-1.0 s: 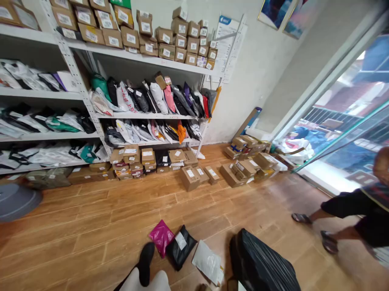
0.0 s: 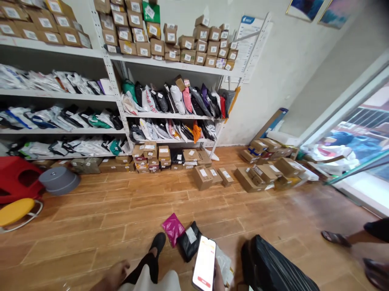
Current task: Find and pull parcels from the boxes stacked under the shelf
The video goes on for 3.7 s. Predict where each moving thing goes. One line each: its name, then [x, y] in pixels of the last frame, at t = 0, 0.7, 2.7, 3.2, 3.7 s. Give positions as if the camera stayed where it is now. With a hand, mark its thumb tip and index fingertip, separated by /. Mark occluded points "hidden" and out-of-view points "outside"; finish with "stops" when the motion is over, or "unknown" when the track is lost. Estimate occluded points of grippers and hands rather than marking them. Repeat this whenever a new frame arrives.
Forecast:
smartphone: hidden [127, 281] hidden [174, 161] [181, 158]

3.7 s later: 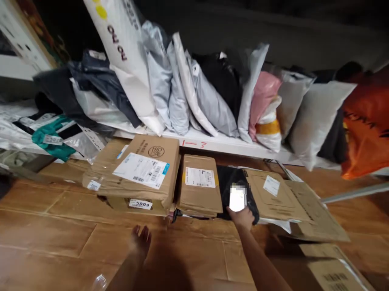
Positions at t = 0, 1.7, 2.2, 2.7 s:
smartphone: [238, 198] [229, 217] stops
left hand: [137, 225]/[141, 225] [132, 207]/[131, 204] [155, 206]/[156, 208] [155, 217]/[153, 218]

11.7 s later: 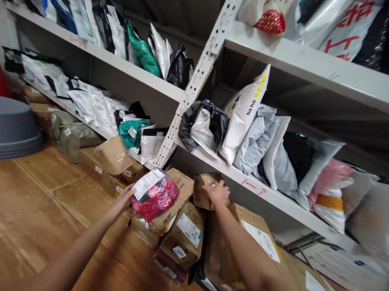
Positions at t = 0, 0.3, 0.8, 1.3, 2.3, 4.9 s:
magenta plastic parcel: [154, 195] [160, 193] [164, 189] [167, 190] [167, 189] [174, 190]
small cardboard box, label 5006: [208, 191] [211, 195] [210, 203] [200, 211] [208, 215] [213, 183]
left hand: [134, 187]/[133, 183] [151, 185]/[144, 182] [158, 185]/[147, 183] [164, 192]/[151, 181] [161, 191]/[148, 182] [174, 198]/[158, 180]
right hand: [204, 187]/[219, 182] [211, 188]/[230, 184] [210, 195]/[226, 200] [191, 230]/[204, 222] [200, 243]/[202, 231] [218, 193]/[223, 179]

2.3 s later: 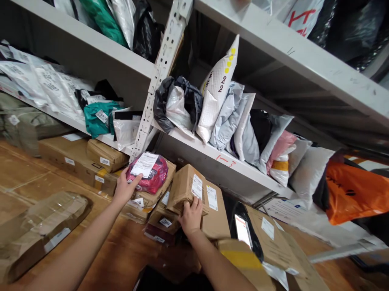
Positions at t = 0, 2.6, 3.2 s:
magenta plastic parcel: [148, 172] [155, 172] [156, 169]
small cardboard box, label 5006: [188, 190] [194, 163] [202, 184]
left hand: [141, 174]/[128, 167] [155, 179]/[138, 164] [157, 173]/[145, 166]
right hand: [182, 212]/[183, 203] [199, 171]/[203, 158] [206, 201]/[212, 190]

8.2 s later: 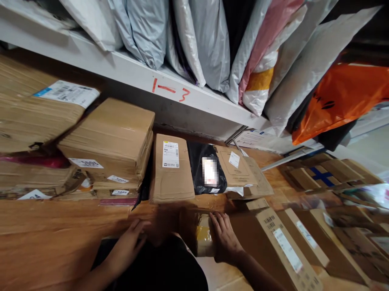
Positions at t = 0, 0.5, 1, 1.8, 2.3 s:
cardboard box with yellow tape, label 5009: [199, 232] [247, 215] [206, 216] [216, 220] [193, 176]
left hand: [143, 235]/[151, 228] [147, 195]/[166, 192] [126, 188]/[153, 176] outside [170, 211]/[190, 216]
right hand: [216, 258]/[210, 214] [298, 261]/[300, 252] [275, 222]/[314, 247] [289, 218]/[248, 203] [202, 203]/[204, 191]

